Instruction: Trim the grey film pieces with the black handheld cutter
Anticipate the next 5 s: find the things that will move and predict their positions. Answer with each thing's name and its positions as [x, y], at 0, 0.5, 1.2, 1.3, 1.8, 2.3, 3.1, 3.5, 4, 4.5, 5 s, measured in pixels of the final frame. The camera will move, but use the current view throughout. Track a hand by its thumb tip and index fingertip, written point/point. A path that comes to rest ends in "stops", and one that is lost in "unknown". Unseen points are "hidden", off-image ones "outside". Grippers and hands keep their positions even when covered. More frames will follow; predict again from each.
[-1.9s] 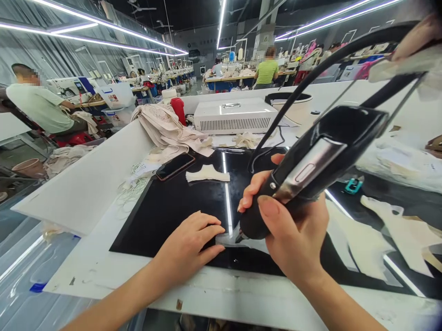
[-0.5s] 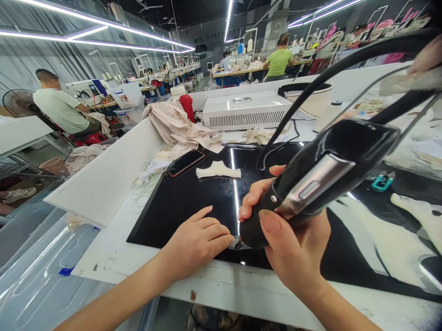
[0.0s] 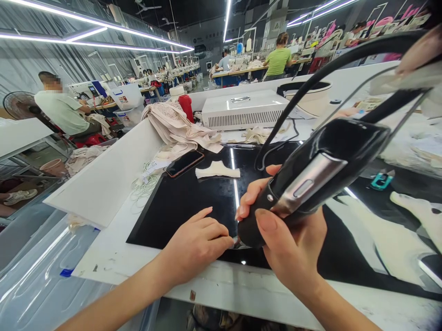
black handheld cutter: [312, 180] [318, 175] [314, 176] [315, 175] [312, 176] [308, 176] [312, 177] [304, 180] [339, 172] [333, 175] [320, 203]
grey film piece: [240, 245] [242, 245] [243, 245] [243, 245] [245, 243] [247, 244] [246, 244] [247, 247] [252, 240] [260, 245] [259, 238]
left hand: [228, 241]/[231, 244] [223, 242]/[232, 244] [233, 254]/[233, 239] [231, 250]/[231, 241] [229, 245]/[232, 238] [231, 249]/[234, 232] [221, 235]/[226, 234] [226, 245]/[230, 249] [237, 252]/[248, 234] [249, 262]/[263, 233] [247, 264]/[261, 229]
right hand: [247, 209]/[270, 174] [257, 203]/[274, 182] [259, 203]/[276, 182] [256, 203]/[274, 183] [256, 201]/[272, 181] [253, 201]/[271, 183] [256, 203]/[274, 188] [253, 201]/[268, 178] [285, 186]/[301, 161] [282, 192]/[297, 164] [304, 204]/[321, 171]

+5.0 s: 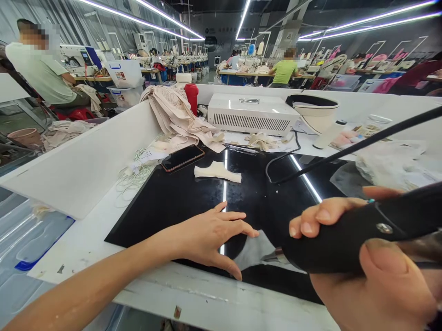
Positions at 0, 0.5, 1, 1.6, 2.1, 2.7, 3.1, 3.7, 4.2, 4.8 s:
black handheld cutter: [376, 234] [392, 210] [393, 211] [387, 230] [409, 230] [417, 223] outside [433, 199] outside outside
grey film piece: [258, 250] [263, 258] [262, 258] [252, 260] [244, 241] [247, 236] [250, 238] [251, 240] [251, 241] [251, 244]
left hand: [241, 278]/[261, 241] [250, 294]/[264, 245] [250, 289]/[265, 243] [250, 293]/[269, 236] [233, 270]/[241, 252] [219, 214]/[230, 217] [228, 222]/[239, 222] [257, 286]/[264, 239] [259, 289]/[266, 240] [259, 289]/[269, 239]
right hand: [365, 236]/[370, 192] [334, 210]/[355, 180] [338, 218]/[350, 184] [333, 243]/[338, 200] [346, 243]/[353, 198] [357, 224]/[364, 193] [362, 204]/[379, 178] [342, 204]/[362, 179] [351, 217]/[368, 186] [385, 247]/[379, 203]

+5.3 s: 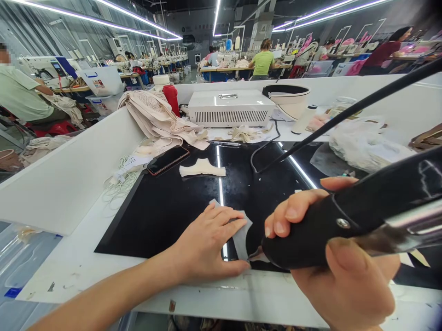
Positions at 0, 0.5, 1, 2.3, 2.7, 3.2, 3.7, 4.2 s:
black handheld cutter: [363, 213] [382, 198] [380, 194] [385, 181] [374, 191] [368, 208] [375, 215] [367, 201]
grey film piece: [240, 234] [241, 225] [248, 241] [248, 233] [246, 234] [243, 237] [242, 237] [247, 239]
left hand: [248, 270]/[252, 227] [233, 242]/[238, 233] [239, 252]/[247, 249] [236, 262]/[250, 246] [237, 268]/[250, 247] [239, 273]/[253, 249] [234, 268]/[242, 253] [241, 273]/[256, 246]
right hand: [329, 231]/[325, 188] [329, 209]/[340, 177] [324, 206]/[334, 173] [318, 197]/[333, 170] [302, 209]/[317, 176] [303, 230]/[311, 190] [318, 228]/[323, 195] [311, 207]/[326, 180]

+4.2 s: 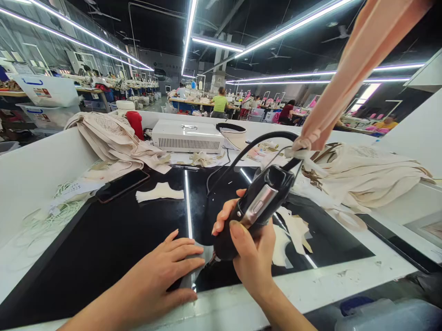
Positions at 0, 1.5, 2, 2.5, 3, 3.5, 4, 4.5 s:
black handheld cutter: [254, 211] [272, 201] [281, 198] [280, 197] [280, 197] [271, 193] [267, 175] [267, 175]
grey film piece: [201, 259] [204, 260] [205, 259] [206, 258] [207, 259] [195, 261] [187, 264] [174, 242]
left hand: [194, 298]/[209, 265] [199, 304]/[208, 270] [197, 302]/[208, 269] [196, 301]/[207, 270] [196, 302]/[209, 271] [185, 253]/[190, 246] [186, 250]/[184, 257] [172, 229]/[170, 238]
right hand: [228, 219]/[238, 199] [243, 208]/[253, 191] [250, 202]/[261, 187] [252, 200]/[263, 186] [250, 201]/[261, 187] [248, 203]/[254, 190] [202, 254]/[191, 238] [186, 234]/[184, 240]

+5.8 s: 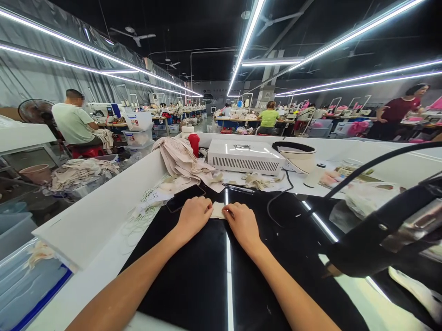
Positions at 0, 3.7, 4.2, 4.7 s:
grey film piece: hidden [347, 290] [386, 310] [397, 262]
left hand: [210, 208]/[209, 211] [313, 315]/[324, 309] outside/[347, 327] outside
right hand: [220, 212]/[223, 206] [368, 313]/[360, 316] [395, 296]/[388, 305] outside/[425, 275]

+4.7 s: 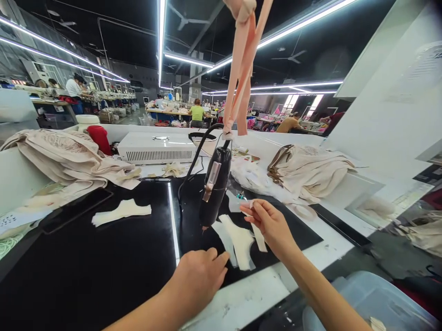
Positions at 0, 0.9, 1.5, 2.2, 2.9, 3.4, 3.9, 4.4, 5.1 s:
grey film piece: [238, 204] [211, 280] [157, 291] [153, 292] [152, 293] [168, 264] [169, 260] stops
pale pink translucent piece: hidden hidden hidden hidden hidden hidden [257, 225] [255, 224] [287, 237]
left hand: [221, 269]/[225, 259] [216, 259]/[211, 264] [160, 261]/[155, 268] [160, 264]/[157, 271] [162, 258]/[159, 270] [154, 265]/[165, 263] [152, 271]/[160, 258] [150, 269]/[158, 258] [149, 267]/[157, 255]
right hand: [253, 200]/[249, 206] [228, 254]/[221, 254] [186, 286]/[189, 295] [173, 302]/[171, 318] [175, 271]/[172, 284] [196, 263]/[188, 265] [266, 222]/[264, 222] [260, 213]/[257, 216] [290, 219]/[285, 222]

